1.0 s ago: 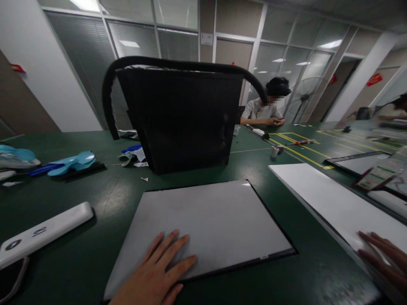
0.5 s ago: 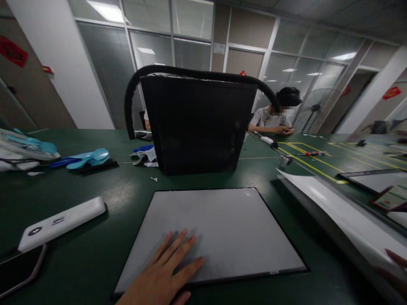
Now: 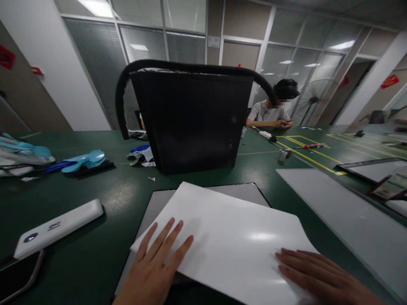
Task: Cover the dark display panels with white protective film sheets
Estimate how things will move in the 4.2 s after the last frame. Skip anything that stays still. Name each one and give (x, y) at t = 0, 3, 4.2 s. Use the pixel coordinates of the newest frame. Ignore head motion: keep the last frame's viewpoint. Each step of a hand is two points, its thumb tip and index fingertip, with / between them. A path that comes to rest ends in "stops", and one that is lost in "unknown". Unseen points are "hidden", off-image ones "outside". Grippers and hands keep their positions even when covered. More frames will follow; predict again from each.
white film sheet: (226, 241) (199, 224) (199, 224)
translucent film sheet: (350, 219) hidden (201, 223)
left hand: (163, 260)/(192, 241) (143, 254)/(144, 222) (148, 273)/(153, 246)

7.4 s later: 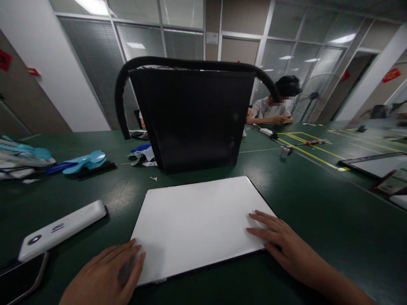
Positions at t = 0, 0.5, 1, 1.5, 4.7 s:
dark display panel: (202, 224) (202, 224) (202, 224) (202, 224) (332, 226)
white film sheet: (202, 223) (202, 223) (202, 223) (202, 223) (337, 220)
translucent film sheet: (202, 223) (202, 223) (201, 223) (202, 222) (334, 223)
left hand: (143, 257)/(141, 249) (140, 258)/(139, 250) (137, 257)/(137, 249) (143, 262)/(142, 251) (299, 194)/(293, 196)
right hand: (265, 243)/(247, 230) (265, 243)/(246, 226) (258, 253)/(245, 226) (258, 249)/(247, 223) (351, 270)/(332, 233)

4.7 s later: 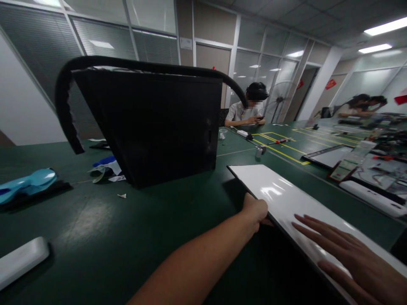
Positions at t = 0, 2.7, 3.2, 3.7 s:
dark display panel: (299, 222) hidden (166, 263) (166, 263)
translucent film sheet: (302, 216) (297, 207) (228, 220) (178, 248)
right hand: (318, 262)/(301, 229) (286, 224)/(288, 206) (267, 258)/(254, 236) (231, 276)/(213, 245)

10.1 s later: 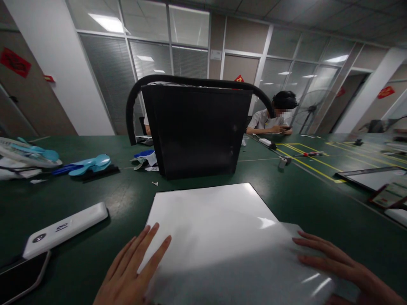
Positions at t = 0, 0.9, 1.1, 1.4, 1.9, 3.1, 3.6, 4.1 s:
dark display panel: (209, 232) (209, 232) (209, 232) (209, 232) (209, 226) (273, 249) (304, 243) (273, 235)
white film sheet: (209, 227) (209, 227) (209, 227) (209, 227) (209, 226) (271, 249) (303, 243) hidden
translucent film sheet: (238, 267) (208, 225) (208, 225) (209, 225) (209, 226) (272, 249) (303, 243) hidden
left hand: (144, 271)/(168, 243) (165, 279)/(167, 246) (164, 280)/(167, 248) (165, 277)/(168, 246) (155, 268)/(141, 244) (192, 221)/(192, 215) (260, 233)/(256, 217) (267, 209)/(262, 208)
right hand: (314, 289)/(297, 256) (279, 257)/(270, 228) (278, 254)/(270, 228) (279, 254)/(271, 227) (278, 245)/(283, 227) unknown

